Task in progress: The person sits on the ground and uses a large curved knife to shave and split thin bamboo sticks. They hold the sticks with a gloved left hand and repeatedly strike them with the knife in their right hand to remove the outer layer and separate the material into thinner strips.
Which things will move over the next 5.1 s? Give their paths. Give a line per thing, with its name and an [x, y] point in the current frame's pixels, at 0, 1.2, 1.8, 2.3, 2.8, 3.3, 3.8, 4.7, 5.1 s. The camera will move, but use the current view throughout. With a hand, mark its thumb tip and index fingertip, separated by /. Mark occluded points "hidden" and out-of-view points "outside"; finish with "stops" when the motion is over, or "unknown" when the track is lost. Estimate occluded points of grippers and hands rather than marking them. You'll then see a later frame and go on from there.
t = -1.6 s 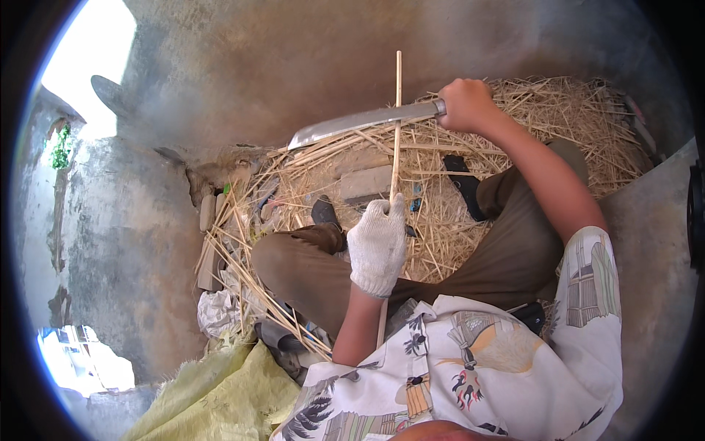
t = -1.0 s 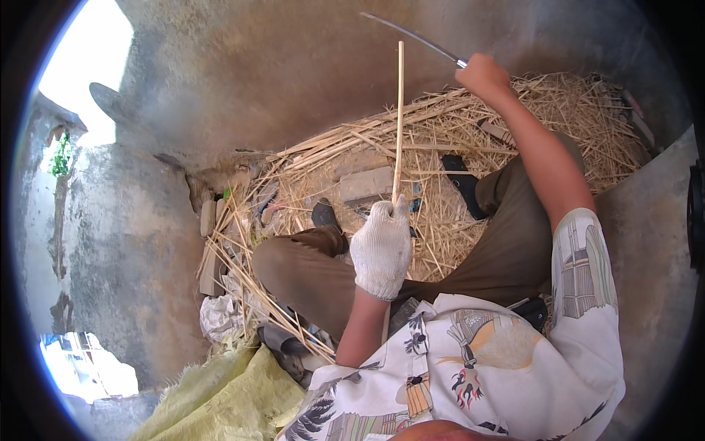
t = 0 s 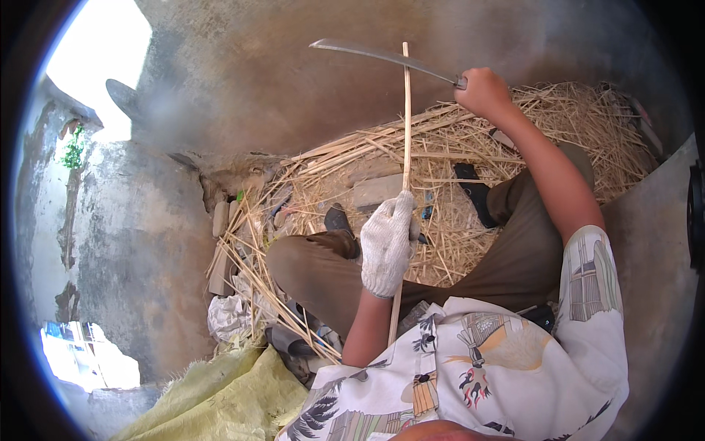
large curved steel knife: [402, 61] [396, 124] [400, 126] [440, 57] [435, 39] [436, 35] [424, 42] [444, 39] [381, 103]
thin bamboo stick: [407, 176] [409, 187] [416, 189] [432, 184] [411, 176] [412, 179] [426, 184] [418, 182] [402, 177]
left hand: [406, 194]/[417, 211] [413, 207]/[407, 214] [419, 208]/[412, 210] [433, 212]/[425, 216] [413, 197]/[408, 203] [415, 198]/[410, 205] [431, 207]/[420, 211] [423, 205]/[414, 207] [410, 201]/[398, 202]
right hand: [460, 92]/[465, 91] [454, 124]/[459, 116] [461, 120]/[463, 114] [481, 89]/[486, 88] [425, 83]/[442, 102] [433, 83]/[443, 95] [432, 91]/[445, 103] [446, 82]/[454, 91] [442, 108]/[442, 104]

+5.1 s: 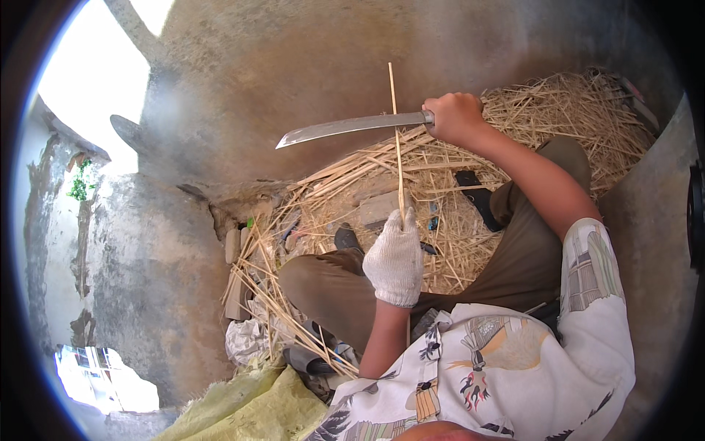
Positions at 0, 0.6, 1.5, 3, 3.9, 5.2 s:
large curved steel knife: [374, 121] [379, 119] [409, 51] [527, 42] [439, 59] [496, 40]
thin bamboo stick: [401, 192] [412, 187] [437, 185] [474, 210] [443, 218] [450, 225]
left hand: [410, 214]/[400, 216] [419, 219]/[409, 215] [436, 217]/[429, 211] [448, 258]/[466, 287] [422, 265]/[436, 293] [436, 266]/[442, 289]
right hand: [433, 119]/[434, 115] [438, 108]/[441, 105] [465, 75]/[464, 76] [493, 71]/[490, 85] [491, 78]/[496, 76] [517, 76]/[522, 79]

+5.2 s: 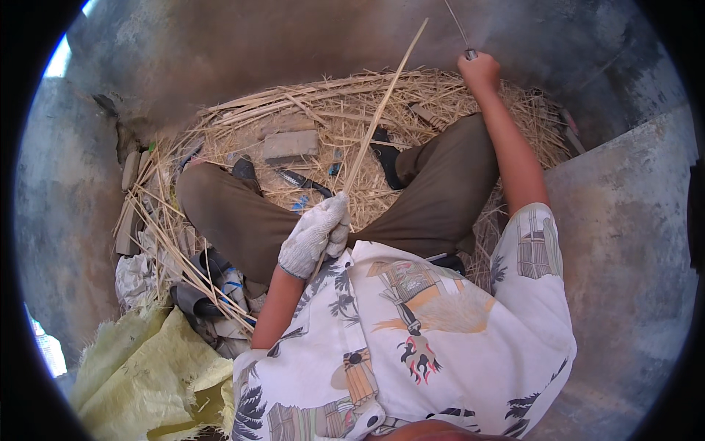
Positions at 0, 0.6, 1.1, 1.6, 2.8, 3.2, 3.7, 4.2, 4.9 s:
large curved steel knife: [457, 24] [392, 45] [376, 55] [345, 104] [379, 25] [362, 47] [346, 90] [454, 24] [350, 53]
thin bamboo stick: [360, 158] [356, 162] [343, 148] [335, 142] [344, 138] [339, 137] [340, 139] [350, 131] [331, 133]
left hand: [339, 196]/[342, 221] [350, 205]/[339, 226] [340, 206]/[333, 223] [320, 192]/[328, 219] [325, 191]/[334, 221] [321, 190]/[333, 222] [324, 196]/[332, 226] [321, 194]/[338, 218] [316, 190]/[324, 212]
right hand: [461, 58]/[465, 62] [429, 76]/[436, 71] [430, 77]/[432, 70] [402, 90]/[406, 83] [416, 69]/[421, 66] [415, 72]/[420, 67] [405, 85]/[410, 75] [457, 55]/[460, 59] [400, 72]/[412, 69]

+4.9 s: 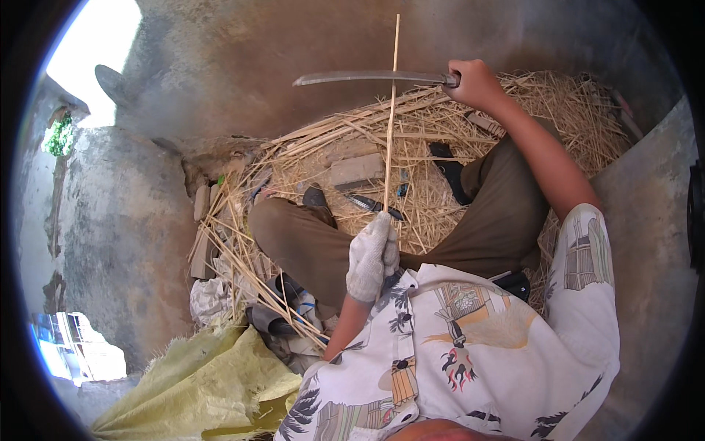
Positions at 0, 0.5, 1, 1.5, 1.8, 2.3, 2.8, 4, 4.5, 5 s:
large curved steel knife: [394, 75] [423, 38] [437, 30] [440, 35] [455, 29] [406, 66] [412, 57] [419, 48] [401, 100] [403, 68]
thin bamboo stick: [389, 160] [400, 163] [402, 163] [402, 165] [406, 163] [395, 166] [401, 163] [402, 164] [396, 171] [395, 165]
left hand: [381, 217]/[390, 237] [391, 218]/[398, 239] [393, 220]/[399, 242] [390, 223]/[397, 244] [393, 222]/[399, 245] [386, 220]/[396, 241] [392, 222]/[398, 243] stops
right hand: [446, 86]/[457, 81] [458, 66]/[470, 70] [461, 69]/[473, 70] [459, 75]/[469, 81] [463, 62]/[471, 71] [457, 91]/[460, 86] [457, 90]/[463, 91] [455, 87]/[461, 88] [454, 108]/[454, 104] [452, 91]/[455, 90]

